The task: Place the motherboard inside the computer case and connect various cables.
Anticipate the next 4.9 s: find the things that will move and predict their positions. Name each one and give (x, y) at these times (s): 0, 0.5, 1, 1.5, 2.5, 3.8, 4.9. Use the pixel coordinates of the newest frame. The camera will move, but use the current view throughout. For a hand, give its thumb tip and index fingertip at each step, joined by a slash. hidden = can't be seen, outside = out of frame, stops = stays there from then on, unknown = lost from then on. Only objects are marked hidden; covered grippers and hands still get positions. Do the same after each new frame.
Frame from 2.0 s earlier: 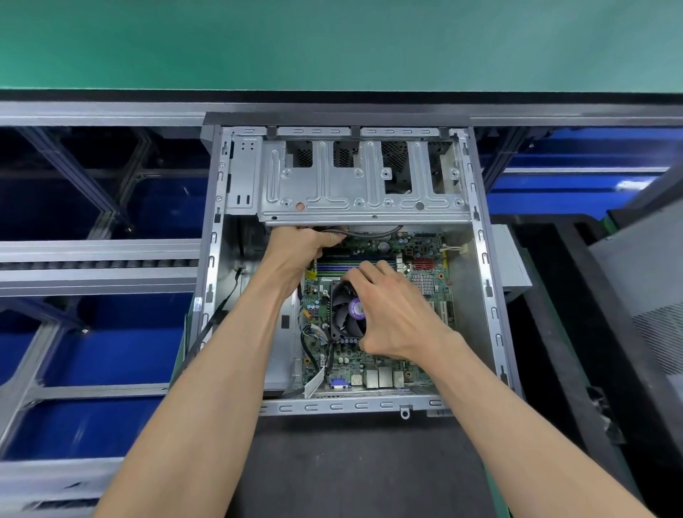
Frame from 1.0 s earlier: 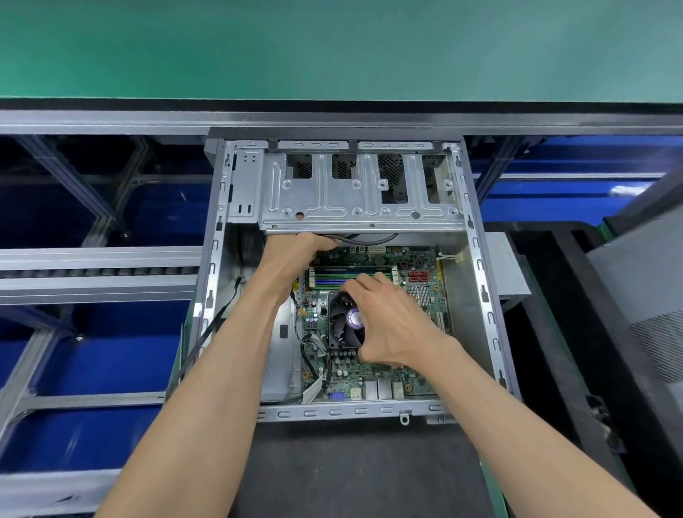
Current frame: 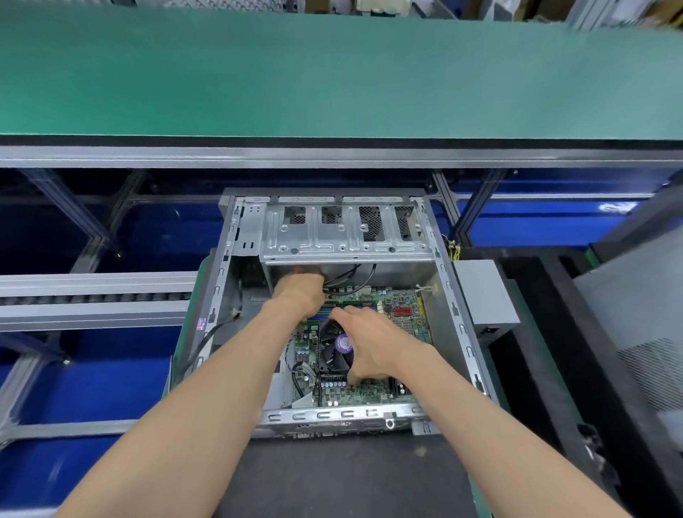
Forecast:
cable with green connector: hidden hidden hidden (314, 303) (300, 302) (298, 293) (299, 304)
left hand: (311, 288)/(314, 293) (321, 297)/(313, 285) (315, 303)/(310, 285) (311, 304)/(305, 303) (290, 301)/(289, 297) (298, 303)/(296, 289) (291, 326)/(292, 312)
right hand: (348, 381)/(335, 322) (351, 391)/(333, 325) (352, 395)/(336, 331) (341, 400)/(334, 328) (323, 298)/(319, 275) (302, 292)/(301, 290) (300, 293)/(300, 295)

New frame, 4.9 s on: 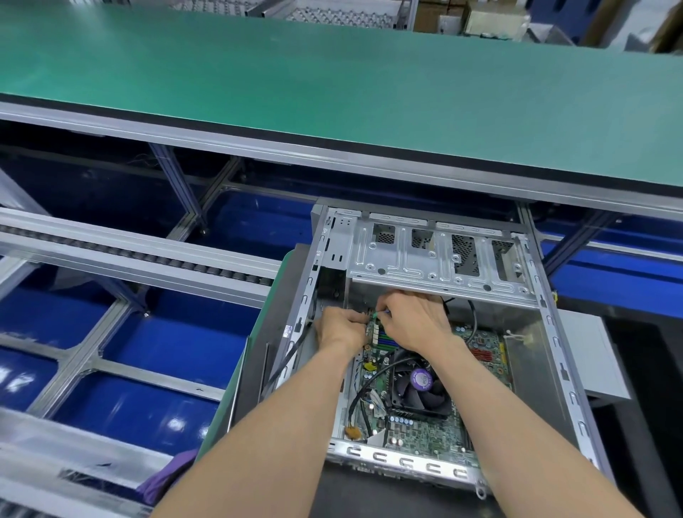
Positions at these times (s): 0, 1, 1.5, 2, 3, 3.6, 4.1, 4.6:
black cable with white tag: (299, 341) (299, 341) (299, 341) (299, 341) (299, 341) (352, 326) (423, 308) (448, 307)
left hand: (363, 334)/(365, 321) (352, 338)/(365, 320) (353, 339)/(365, 319) (352, 338)/(366, 321) (354, 332)/(354, 331) unknown
right hand: (380, 304)/(378, 306) (381, 312)/(378, 309) (381, 312)/(380, 312) (380, 311)/(377, 312) (358, 319)/(342, 315) (370, 303)/(365, 296) (516, 292)/(491, 289) (552, 296)/(537, 293)

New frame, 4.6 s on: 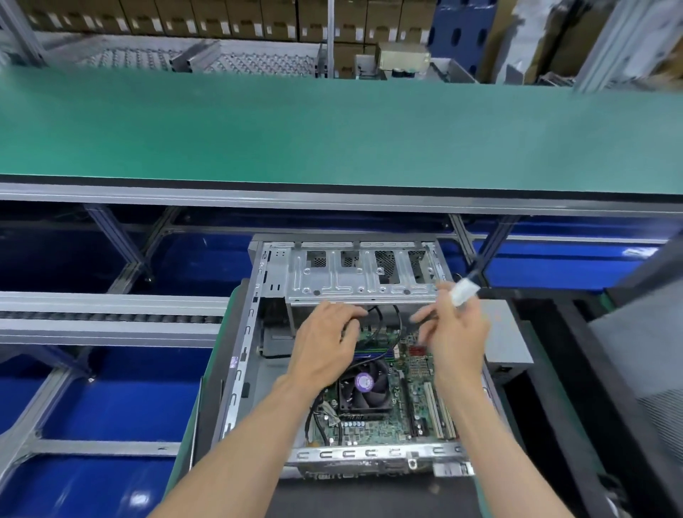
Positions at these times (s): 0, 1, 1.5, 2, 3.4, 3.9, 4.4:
black cable with white tag: (374, 312) (375, 318) (370, 318) (382, 323) (363, 320) (366, 314) (391, 324)
black cable with yellow connector: hidden hidden hidden hidden (396, 314) (404, 316) (407, 327)
left hand: (353, 319)/(365, 312) (389, 318)/(392, 331) (372, 317)/(374, 309) (384, 323)/(384, 314) (342, 313)/(344, 315) (360, 311)/(354, 333) (381, 323)/(386, 327)
right hand: (444, 289)/(433, 288) (382, 321)/(382, 312) (376, 322)/(381, 312) (391, 325)/(394, 315) (379, 334)/(385, 327) (398, 325)/(404, 312) (409, 328)/(398, 319)

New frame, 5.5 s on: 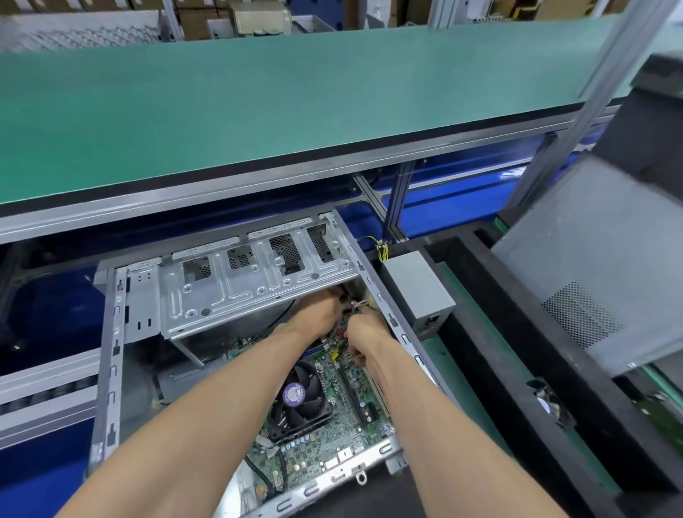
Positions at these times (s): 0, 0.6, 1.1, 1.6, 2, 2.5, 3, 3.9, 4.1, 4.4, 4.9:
black cable with white tag: (286, 312) (280, 316) (275, 319) (281, 314) (276, 316) (273, 320) (192, 391) stops
black cable with yellow connector: (348, 312) (349, 315) (350, 316) (351, 315) (352, 311) (351, 311) (348, 315) (327, 326) (328, 327) (329, 324) (319, 302)
right hand: (360, 328)/(357, 301) (343, 351)/(359, 333) (347, 355)/(360, 332) (346, 353)/(361, 325) (345, 348)/(357, 333) (356, 331)/(361, 315) (344, 325)/(338, 331) (330, 322)/(324, 322) (332, 323)/(325, 321) (334, 315)/(331, 318) (319, 304)/(324, 325)

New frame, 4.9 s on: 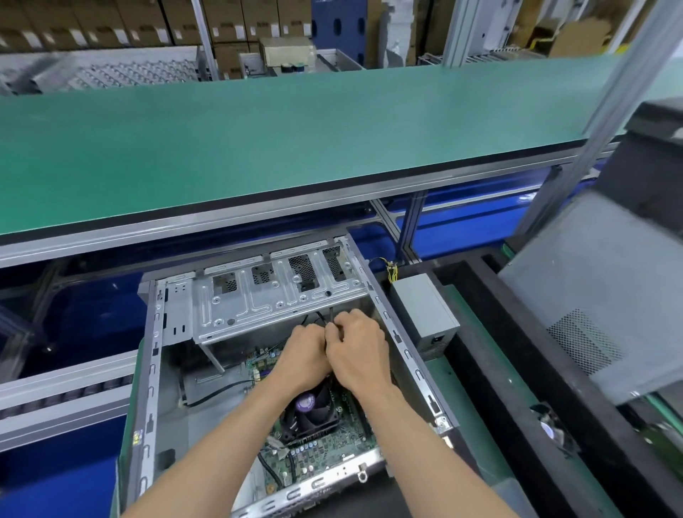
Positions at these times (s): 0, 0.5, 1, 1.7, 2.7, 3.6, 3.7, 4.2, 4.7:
black cable with yellow connector: (331, 317) (349, 327) (366, 336) (369, 336) stops
left hand: (324, 347)/(324, 362) (339, 340)/(350, 328) (372, 336)/(368, 339) (377, 338)/(377, 336) (373, 339)/(375, 335) (376, 340)/(375, 339) (376, 340)/(374, 341) (376, 340)/(364, 344) (377, 340)/(371, 341)
right hand: (331, 319)/(335, 338) (327, 325)/(333, 338) (335, 376)/(341, 368) (336, 383)/(346, 391) (334, 386)/(347, 395) (340, 384)/(346, 389) (339, 384)/(347, 387) stops

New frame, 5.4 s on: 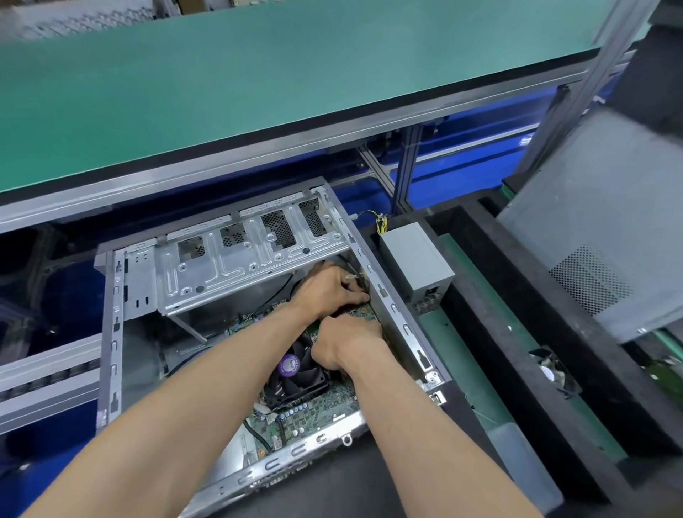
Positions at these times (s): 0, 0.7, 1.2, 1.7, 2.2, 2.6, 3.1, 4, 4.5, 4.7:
open metal computer case: (256, 329) (256, 329) (256, 329) (256, 329) (256, 329) (261, 333) (260, 348) (259, 379) stops
green motherboard with CPU fan: (302, 364) (302, 364) (302, 364) (302, 364) (302, 364) (302, 364) (310, 366) (323, 371) stops
black cable with yellow connector: (363, 290) (349, 279) stops
black cable with orange connector: hidden (235, 383) (248, 360) (272, 306) (272, 337) (305, 343) (331, 333) (322, 315) (301, 314) (304, 315)
left hand: (368, 297)/(358, 301) (309, 310)/(322, 301) (239, 367)/(231, 376) (230, 319)/(234, 300) (246, 308)/(253, 311) (217, 273)/(214, 280) (214, 291)/(202, 302) (228, 346)/(226, 349) (298, 322)/(317, 317) (300, 317)/(310, 307)
right hand: (326, 341)/(331, 338) (320, 323)/(322, 316) (318, 321)/(295, 320) (323, 309)/(330, 314) (269, 315)/(277, 327) (283, 369)/(307, 364) (321, 347)/(351, 337) (311, 328)/(333, 313) (304, 315)/(316, 332) (305, 319)/(316, 328)

